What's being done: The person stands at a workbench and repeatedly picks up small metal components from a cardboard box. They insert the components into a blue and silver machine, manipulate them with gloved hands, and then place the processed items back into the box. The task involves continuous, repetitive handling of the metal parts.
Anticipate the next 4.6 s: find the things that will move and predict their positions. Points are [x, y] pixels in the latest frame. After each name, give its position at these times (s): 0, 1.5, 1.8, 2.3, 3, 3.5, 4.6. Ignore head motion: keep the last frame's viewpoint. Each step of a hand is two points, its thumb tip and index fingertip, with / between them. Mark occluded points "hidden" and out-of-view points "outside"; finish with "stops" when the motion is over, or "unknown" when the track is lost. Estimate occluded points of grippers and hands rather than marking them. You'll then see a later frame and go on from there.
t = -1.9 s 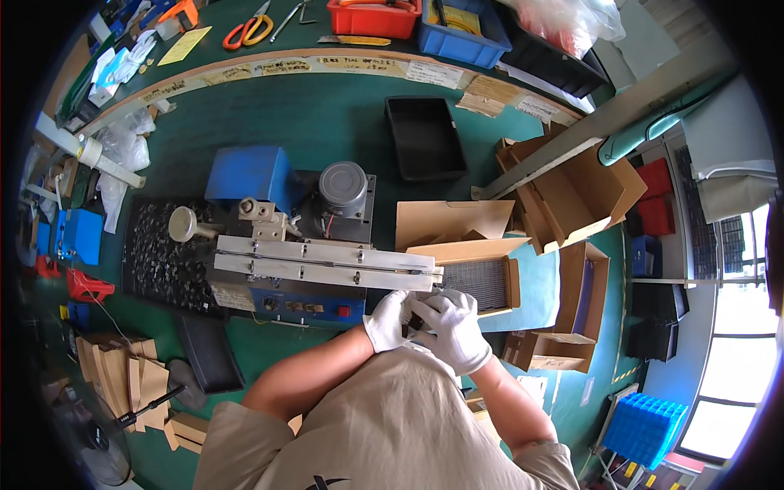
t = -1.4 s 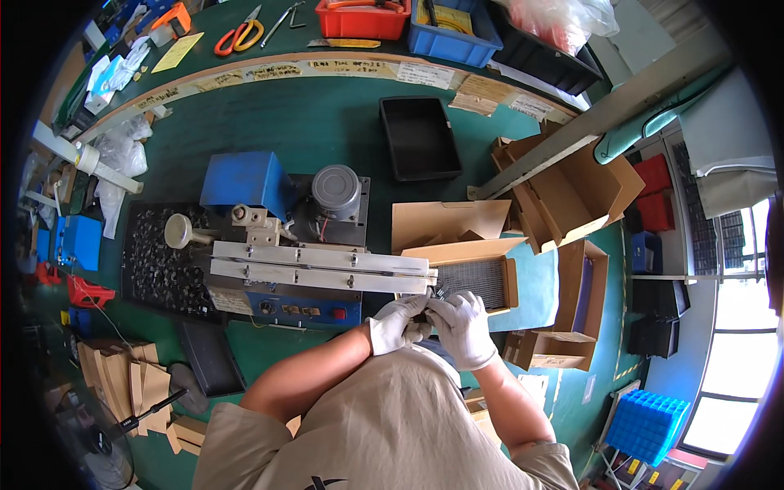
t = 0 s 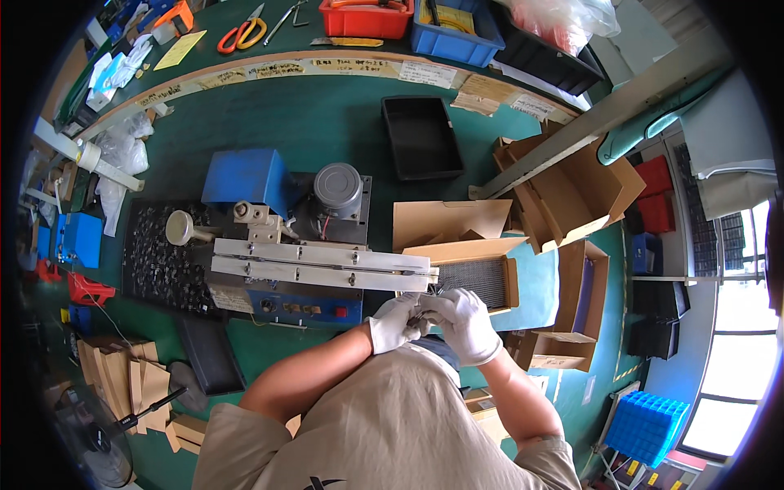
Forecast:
large bunch of dark metal components: hidden hidden hidden hidden hidden [429, 294] [420, 278]
left hand: [416, 288]/[429, 307] [419, 288]/[442, 302] [412, 287]/[432, 302] [406, 290]/[422, 303] [423, 303]/[428, 316] [489, 355]/[469, 362] [392, 314]/[391, 305]
right hand: [438, 317]/[426, 306] [448, 299]/[445, 295] [465, 282]/[458, 267] [454, 276]/[440, 262] [458, 267]/[465, 240] [473, 291]/[483, 274] [404, 315]/[407, 298]

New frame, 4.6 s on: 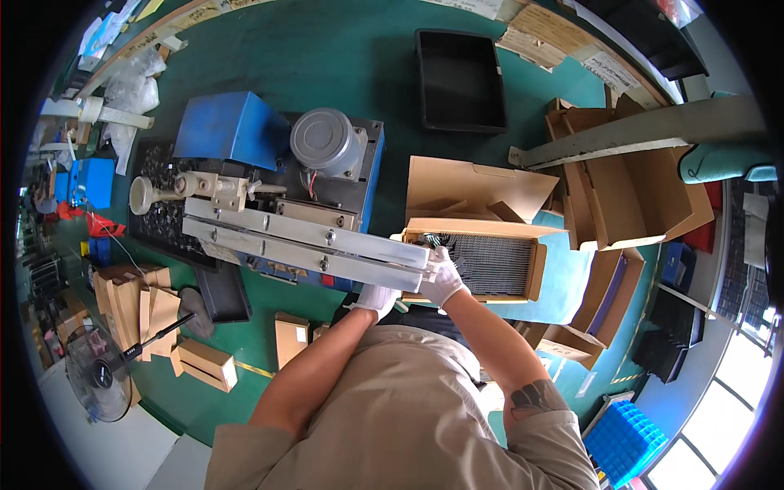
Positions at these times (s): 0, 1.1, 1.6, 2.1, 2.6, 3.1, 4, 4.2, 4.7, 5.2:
large bunch of dark metal components: [432, 244] [435, 248] [435, 242] [438, 256] [444, 264] [442, 289] [428, 306] [431, 312] [435, 317] [425, 320]
left hand: [398, 275]/[400, 263] [397, 270]/[401, 262] [403, 266]/[406, 261] [424, 235]/[447, 243] [433, 240]/[446, 249] [443, 253]/[459, 258] [436, 262]/[455, 276] [441, 267]/[457, 297] [443, 267]/[466, 292] [442, 267]/[452, 306]
right hand: [410, 279]/[416, 262] [407, 265]/[407, 260] [427, 259]/[431, 256] [430, 269]/[437, 249] [472, 272]/[478, 256] [457, 267]/[461, 260] [451, 274]/[441, 251] [475, 260]/[484, 240] [456, 290]/[452, 280] [463, 284]/[460, 269]

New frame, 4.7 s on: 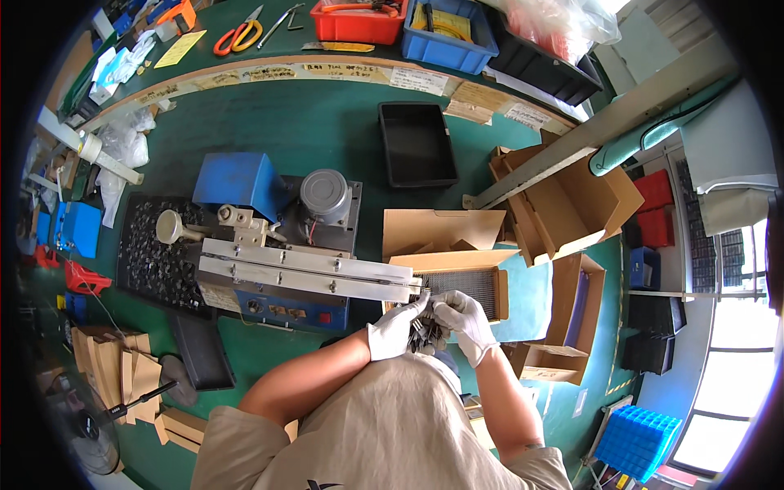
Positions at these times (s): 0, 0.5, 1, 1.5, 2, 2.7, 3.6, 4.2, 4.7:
large bunch of dark metal components: [424, 330] [417, 331] [411, 329] [411, 325] [412, 324] [411, 332] [408, 328] [409, 331] [414, 326]
left hand: [423, 294]/[445, 313] [422, 294]/[435, 325] [417, 298]/[427, 309] [410, 290]/[429, 315] [411, 298]/[429, 314] [419, 294]/[429, 312] [411, 295]/[419, 314] [418, 305]/[430, 312] [417, 293]/[425, 311]
right hand: [437, 308]/[431, 303] [441, 303]/[437, 292] [432, 307]/[429, 296] [436, 287]/[429, 277] [426, 307]/[431, 290] [412, 336]/[419, 317] [425, 290]/[418, 271] [408, 330]/[412, 316] [430, 295]/[435, 280]

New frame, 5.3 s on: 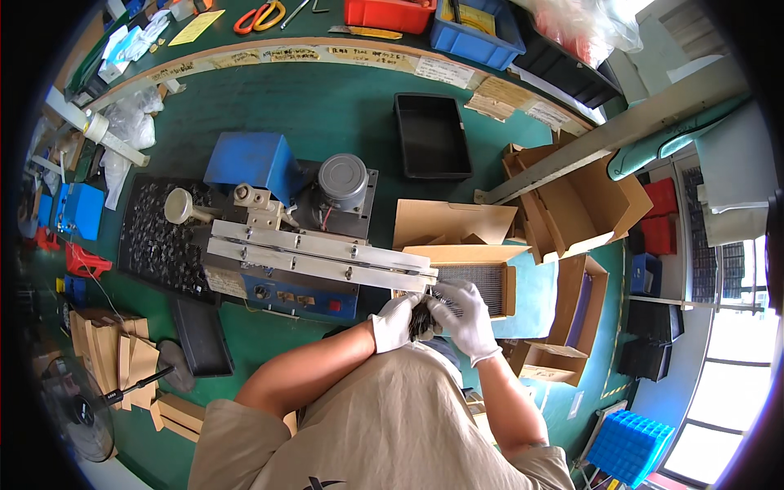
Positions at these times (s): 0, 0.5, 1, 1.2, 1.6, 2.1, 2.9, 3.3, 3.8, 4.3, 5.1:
right hand: [435, 304]/[441, 285] [442, 304]/[438, 300] [463, 284]/[461, 276] [454, 285]/[453, 267] [450, 288]/[443, 257] [431, 335]/[421, 316] [464, 309]/[465, 298] [432, 325]/[444, 308] [456, 295]/[457, 288] [439, 283]/[438, 264] [464, 292]/[464, 270]

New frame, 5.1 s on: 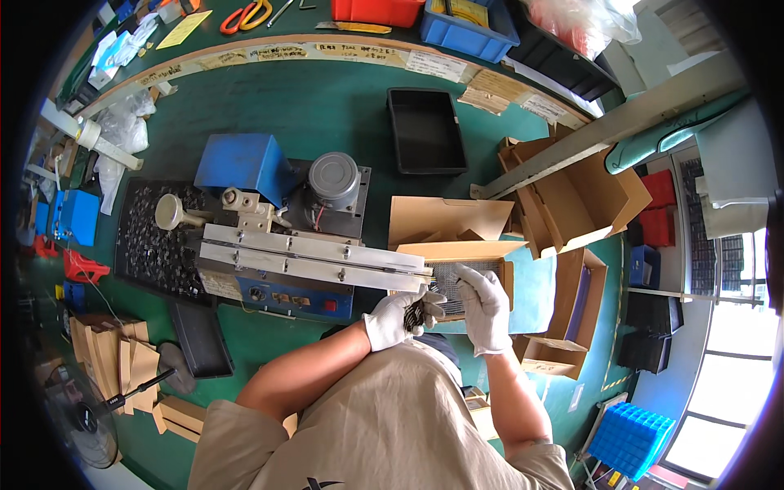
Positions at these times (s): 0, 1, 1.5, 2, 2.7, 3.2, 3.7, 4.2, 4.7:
left hand: [424, 286]/[439, 301] [417, 287]/[431, 299] [421, 283]/[441, 290] [426, 317]/[433, 297] [419, 285]/[434, 301] stops
right hand: [460, 290]/[460, 268] [424, 309]/[427, 297] [454, 278]/[451, 270] [430, 280]/[428, 264] [448, 296]/[447, 288] [435, 280]/[432, 267] [418, 312]/[422, 300] [440, 282]/[440, 272] [425, 310]/[430, 296]

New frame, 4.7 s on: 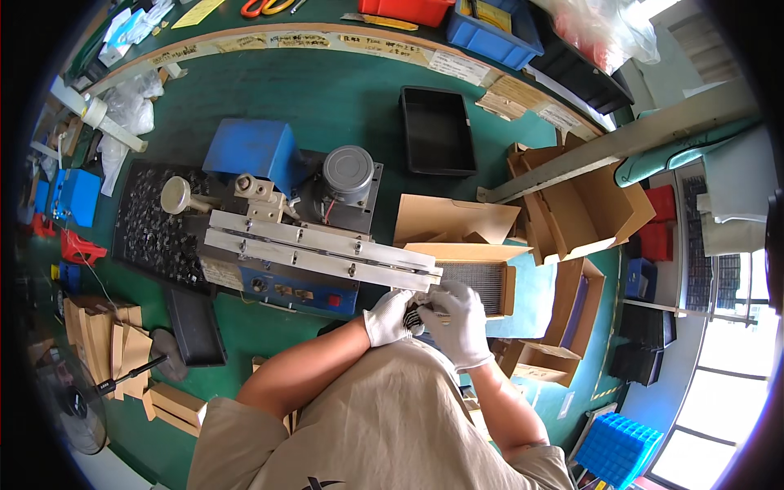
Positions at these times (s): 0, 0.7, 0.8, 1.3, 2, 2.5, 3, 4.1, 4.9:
left hand: [421, 284]/[437, 297] [424, 289]/[437, 297] [425, 294]/[437, 301] [421, 281]/[437, 296] [431, 313]/[438, 303] [422, 279]/[436, 290] [426, 284]/[436, 299] [434, 290]/[447, 303] [422, 283]/[439, 294]
right hand: [430, 309]/[435, 296] [450, 280]/[450, 272] [445, 279]/[445, 269] [423, 309]/[431, 300] [441, 279]/[441, 271] [436, 320]/[436, 292] [431, 314]/[434, 300] [451, 298]/[453, 292] [445, 285]/[447, 269]

